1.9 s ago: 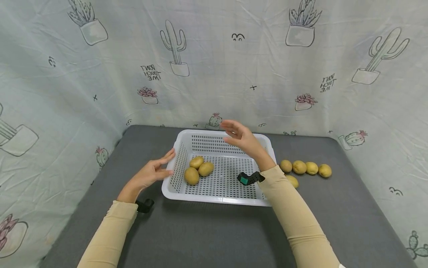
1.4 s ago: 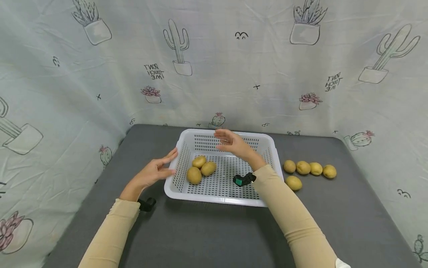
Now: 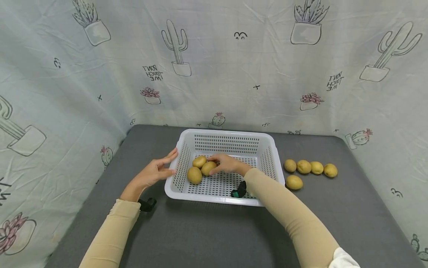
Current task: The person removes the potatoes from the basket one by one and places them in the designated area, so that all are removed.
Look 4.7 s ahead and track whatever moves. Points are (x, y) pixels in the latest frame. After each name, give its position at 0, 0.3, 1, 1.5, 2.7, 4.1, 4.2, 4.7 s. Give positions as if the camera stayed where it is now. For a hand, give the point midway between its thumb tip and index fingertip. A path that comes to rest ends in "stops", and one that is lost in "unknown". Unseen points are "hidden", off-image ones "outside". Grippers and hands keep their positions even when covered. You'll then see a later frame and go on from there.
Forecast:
large oblong yellow potato: (209, 168) (209, 168) (212, 167) (213, 157) (227, 140) (315, 171) (317, 173) (316, 180)
right hand: (205, 167) (205, 168) (208, 169) (208, 158) (223, 139) (314, 171) (316, 173) (315, 179)

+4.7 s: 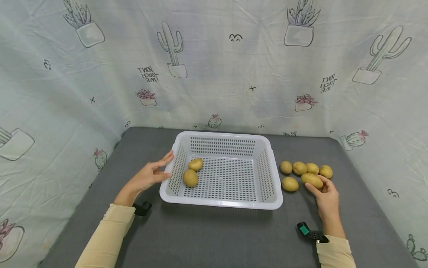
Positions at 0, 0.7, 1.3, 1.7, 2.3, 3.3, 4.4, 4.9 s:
right hand: (311, 179) (308, 182) (308, 184) (308, 185) (309, 184) (309, 179) (282, 158) (246, 139)

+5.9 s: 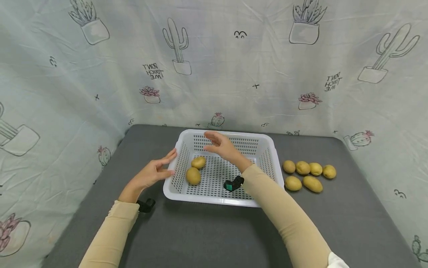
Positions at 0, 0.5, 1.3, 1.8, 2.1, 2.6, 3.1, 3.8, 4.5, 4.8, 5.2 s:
slim light yellow potato: (199, 162) (199, 162) (198, 163) (203, 156) (206, 150) (217, 141) (241, 143) (294, 152) (329, 177) (334, 182) (332, 184)
right hand: (202, 140) (195, 158) (194, 164) (199, 158) (202, 152) (211, 142) (236, 143) (290, 152) (327, 175) (332, 180) (332, 183)

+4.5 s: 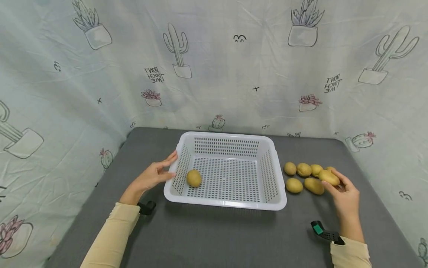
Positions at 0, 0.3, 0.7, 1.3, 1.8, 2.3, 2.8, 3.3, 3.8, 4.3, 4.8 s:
slim light yellow potato: (329, 178) (334, 183) (332, 186) stops
right hand: (328, 176) (333, 182) (333, 184) (331, 184) (333, 184) (336, 184) (339, 182) (318, 175) (301, 163) (250, 151) (210, 141)

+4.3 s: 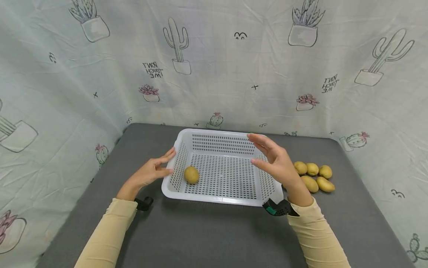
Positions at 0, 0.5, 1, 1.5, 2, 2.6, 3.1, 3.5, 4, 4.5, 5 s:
round yellow-brown potato: (191, 175) (191, 175) (191, 175) (191, 175) (191, 175) (192, 175) (194, 172) (198, 159) (209, 143) (227, 142) (268, 145)
right hand: (249, 149) (209, 139) (193, 149) (190, 163) (188, 172) (187, 175) (190, 172) (194, 159) (204, 143) (223, 141) (267, 143)

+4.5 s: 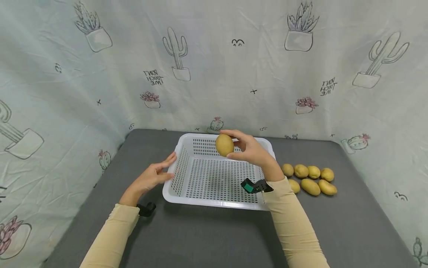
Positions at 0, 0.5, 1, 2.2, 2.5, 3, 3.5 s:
round yellow-brown potato: (225, 145) (265, 147) (316, 166) (348, 189) (346, 189) stops
right hand: (221, 144) (265, 146) (317, 166) (350, 188) (348, 188) stops

